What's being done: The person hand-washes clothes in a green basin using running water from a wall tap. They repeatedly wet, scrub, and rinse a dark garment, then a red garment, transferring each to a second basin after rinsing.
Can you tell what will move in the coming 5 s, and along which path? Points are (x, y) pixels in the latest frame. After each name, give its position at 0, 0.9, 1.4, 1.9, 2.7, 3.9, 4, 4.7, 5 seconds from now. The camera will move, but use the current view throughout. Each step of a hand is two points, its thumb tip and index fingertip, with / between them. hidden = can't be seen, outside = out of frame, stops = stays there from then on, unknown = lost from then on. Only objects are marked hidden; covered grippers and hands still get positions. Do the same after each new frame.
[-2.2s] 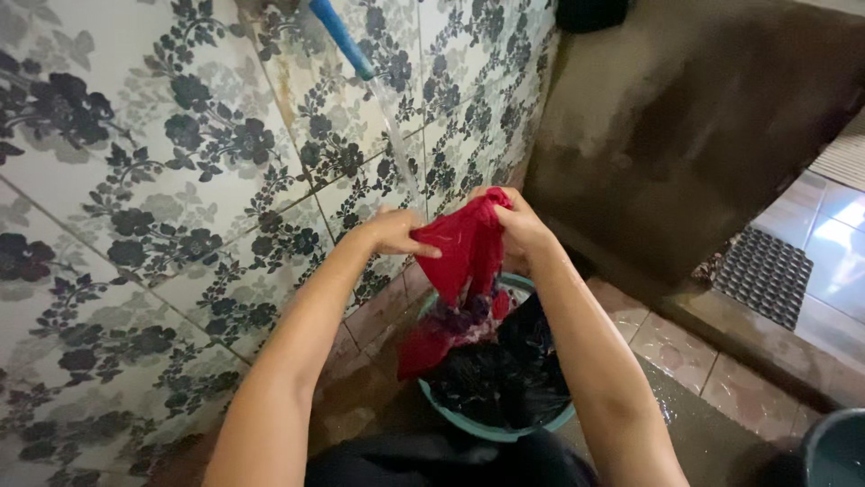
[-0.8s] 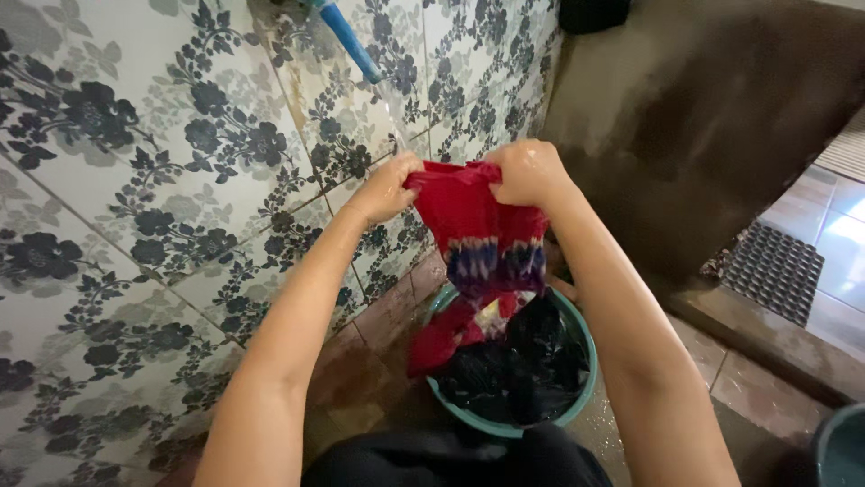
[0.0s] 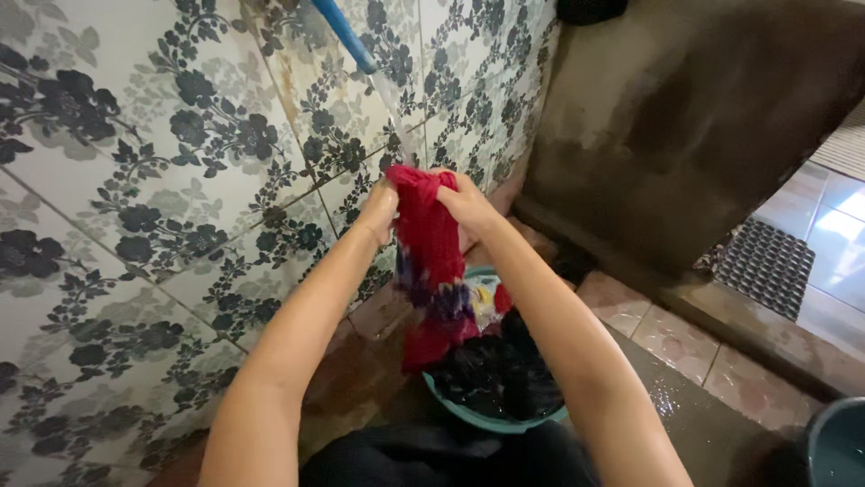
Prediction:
red tie-dye garment: (432, 264) (428, 281) (434, 298) (436, 296) (436, 300) (443, 293) (443, 291) (441, 282) (441, 284)
left hand: (396, 175)/(405, 180) (393, 196)/(403, 205) (400, 207)/(422, 205) (422, 221)/(431, 226) (423, 226)/(423, 226) (410, 196)/(425, 212) (419, 198)/(429, 211) (438, 225)/(427, 213) (437, 239)/(438, 224)
right hand: (427, 187)/(413, 181) (419, 206)/(415, 195) (384, 242)/(398, 234) (432, 206)/(428, 194) (430, 207)/(445, 220) (408, 252)/(427, 228) (407, 244)/(431, 226) (448, 226)/(443, 229) (425, 220)/(446, 194)

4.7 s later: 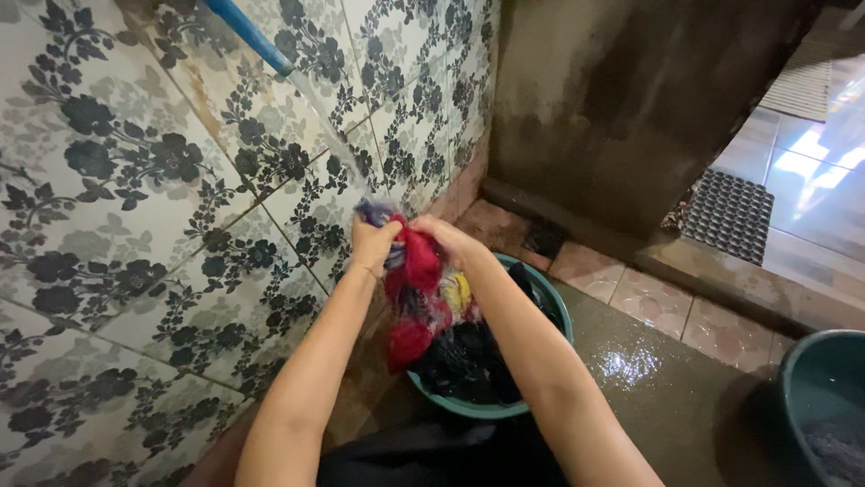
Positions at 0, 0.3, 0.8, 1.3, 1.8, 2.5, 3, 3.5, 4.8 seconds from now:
red tie-dye garment: (412, 281) (412, 284) (405, 291) (409, 285) (403, 276) (411, 253) (413, 218) (406, 235) (401, 253)
left hand: (401, 224)/(389, 213) (402, 239)/(401, 223) (368, 195)/(388, 210) (390, 210)/(388, 212) (369, 196)/(391, 206) (390, 247)/(386, 234) (349, 195)/(342, 182) (334, 208)/(331, 192) (364, 227)/(379, 217)
right hand: (412, 224)/(407, 227) (386, 221)/(406, 191) (374, 266)/(368, 217) (399, 216)/(399, 219) (380, 238)/(394, 202) (414, 165)/(416, 153) (474, 126)/(487, 101) (466, 157)/(472, 137) (385, 203)/(368, 188)

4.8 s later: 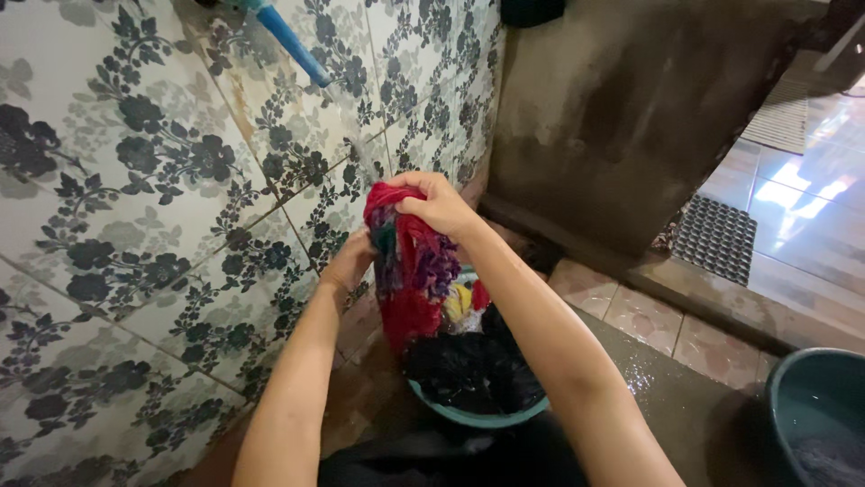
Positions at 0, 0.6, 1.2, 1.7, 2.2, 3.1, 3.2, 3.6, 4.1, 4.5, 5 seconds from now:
red tie-dye garment: (411, 257) (434, 229) (443, 187) (430, 273) (421, 305) (422, 299) (425, 294) (427, 285) (425, 302) (417, 295) (421, 292)
left hand: (374, 232)/(388, 223) (395, 243)/(402, 226) (397, 206)/(384, 200) (401, 263)/(390, 281) (386, 217)/(402, 226) (426, 253)/(426, 241) (423, 259)/(425, 245) (368, 228)/(399, 238) (396, 222)/(399, 225) (401, 225)/(386, 223) (395, 230)/(403, 229)
right hand: (399, 208)/(384, 193) (454, 139)/(452, 129) (500, 85)/(530, 35) (420, 195)/(418, 170) (380, 262)/(389, 251) (396, 230)/(405, 230) (395, 235)/(408, 223) (397, 246)/(409, 196) (392, 235)/(399, 234) (407, 226)/(409, 231) (405, 233)/(414, 201)

